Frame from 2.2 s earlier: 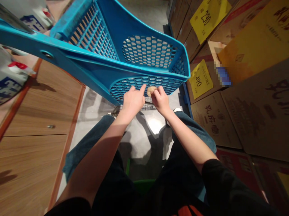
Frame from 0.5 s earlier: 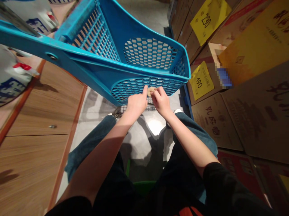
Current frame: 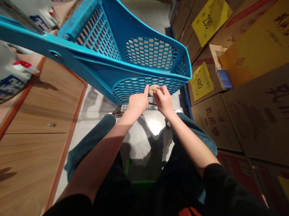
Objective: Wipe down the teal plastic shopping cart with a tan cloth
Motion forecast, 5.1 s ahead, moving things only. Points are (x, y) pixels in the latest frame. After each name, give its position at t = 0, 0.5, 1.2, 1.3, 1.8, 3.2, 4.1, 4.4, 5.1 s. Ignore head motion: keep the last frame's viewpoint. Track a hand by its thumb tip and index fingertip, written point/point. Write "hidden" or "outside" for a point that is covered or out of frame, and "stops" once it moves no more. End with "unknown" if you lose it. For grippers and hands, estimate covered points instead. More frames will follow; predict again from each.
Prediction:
tan cloth: (153, 89) (154, 90) (153, 96) (153, 94) (153, 90) (155, 94) (159, 94) (163, 83) (164, 85)
left hand: (144, 98)/(145, 85) (145, 98)/(145, 84) (145, 97)/(145, 85) (145, 97)/(145, 85) (147, 95)/(147, 86) (146, 94)/(148, 85) (145, 93)/(148, 86) (147, 95)/(148, 85) (151, 93)/(159, 80)
right hand: (153, 93)/(152, 97) (154, 94)/(153, 97) (155, 97)/(153, 99) (155, 96)/(153, 98) (154, 93)/(152, 96) (157, 96)/(155, 98) (160, 96)/(158, 98) (163, 88)/(160, 90) (164, 90)/(162, 90)

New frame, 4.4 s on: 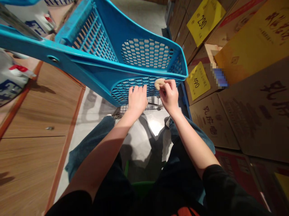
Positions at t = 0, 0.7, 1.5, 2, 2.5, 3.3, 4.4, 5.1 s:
tan cloth: (159, 83) (161, 85) (160, 80) (161, 80) (160, 81) (158, 79) (158, 87) (157, 93)
left hand: (143, 96)/(145, 86) (148, 94)/(155, 81) (149, 93)/(155, 81) (148, 92)/(154, 74) (148, 94)/(154, 76) (148, 91)/(150, 71) (148, 93)/(151, 74) (147, 91)/(151, 82)
right hand: (160, 89)/(157, 90) (161, 91)/(159, 91) (160, 86)/(159, 86) (160, 84)/(160, 86) (159, 86)/(158, 86) (157, 85)/(156, 84) (158, 84)/(161, 88) (157, 86)/(160, 90)

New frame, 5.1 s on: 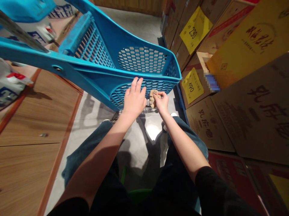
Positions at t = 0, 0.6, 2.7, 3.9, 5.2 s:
tan cloth: (153, 97) (153, 99) (159, 102) (158, 95) (157, 101)

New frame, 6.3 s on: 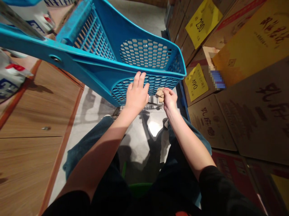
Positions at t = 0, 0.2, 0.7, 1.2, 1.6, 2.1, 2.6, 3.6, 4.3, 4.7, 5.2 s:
tan cloth: (160, 94) (161, 92) (158, 94) (162, 91) (160, 94) (158, 94) (162, 89) (160, 92) (164, 82) (161, 91) (162, 89)
right hand: (161, 90)/(164, 89) (162, 90)/(165, 88) (159, 91)/(161, 89) (163, 87)/(166, 86) (161, 89)/(163, 88) (161, 89)/(163, 88) (164, 86)/(164, 85) (162, 90)/(161, 89) (165, 86)/(164, 84) (162, 90)/(161, 88) (164, 88)/(163, 86)

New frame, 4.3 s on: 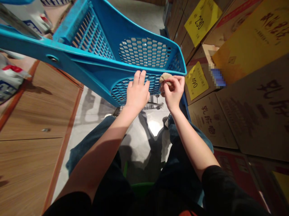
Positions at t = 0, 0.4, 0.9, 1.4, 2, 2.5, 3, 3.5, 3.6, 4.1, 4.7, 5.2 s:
tan cloth: (164, 81) (161, 90) (162, 88) (162, 90) (166, 86) (166, 86) (164, 89) (164, 92) (161, 97) (160, 98) (164, 103) (167, 100)
teal plastic shopping cart: (118, 60) (119, 60) (120, 59) (121, 59) (121, 58) (119, 60) (119, 61) (122, 60) (123, 61) (121, 62) (122, 64) (123, 64)
left hand: (146, 91)/(150, 82) (147, 90)/(150, 80) (145, 89)/(148, 83) (147, 86)/(151, 68) (151, 85)/(153, 67) (151, 89)/(157, 70) (152, 88)/(157, 71) (150, 86)/(155, 72) (150, 85)/(155, 74) (155, 83)/(163, 71) (160, 88)/(164, 75) (162, 88)/(164, 75)
right hand: (165, 84)/(164, 83) (163, 89)/(162, 87) (164, 86)/(163, 85) (165, 88)/(164, 86) (168, 83)/(168, 82) (168, 82)/(169, 81) (166, 84)/(167, 84) (165, 88)/(166, 88) (162, 92)/(164, 92) (161, 92)/(164, 92) (165, 96)/(167, 97) (166, 94)/(169, 95)

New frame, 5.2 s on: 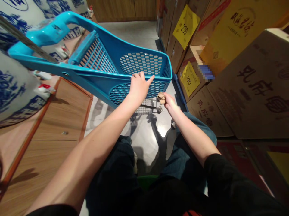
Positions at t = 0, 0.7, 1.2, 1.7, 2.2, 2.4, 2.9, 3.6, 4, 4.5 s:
tan cloth: (161, 98) (161, 98) (161, 97) (164, 94) (168, 91) (166, 93) (162, 97) (157, 99) (158, 90) (159, 91)
right hand: (160, 93)/(162, 94) (159, 94)/(162, 93) (160, 94)/(162, 94) (163, 90)/(165, 89) (167, 86)/(169, 85) unknown

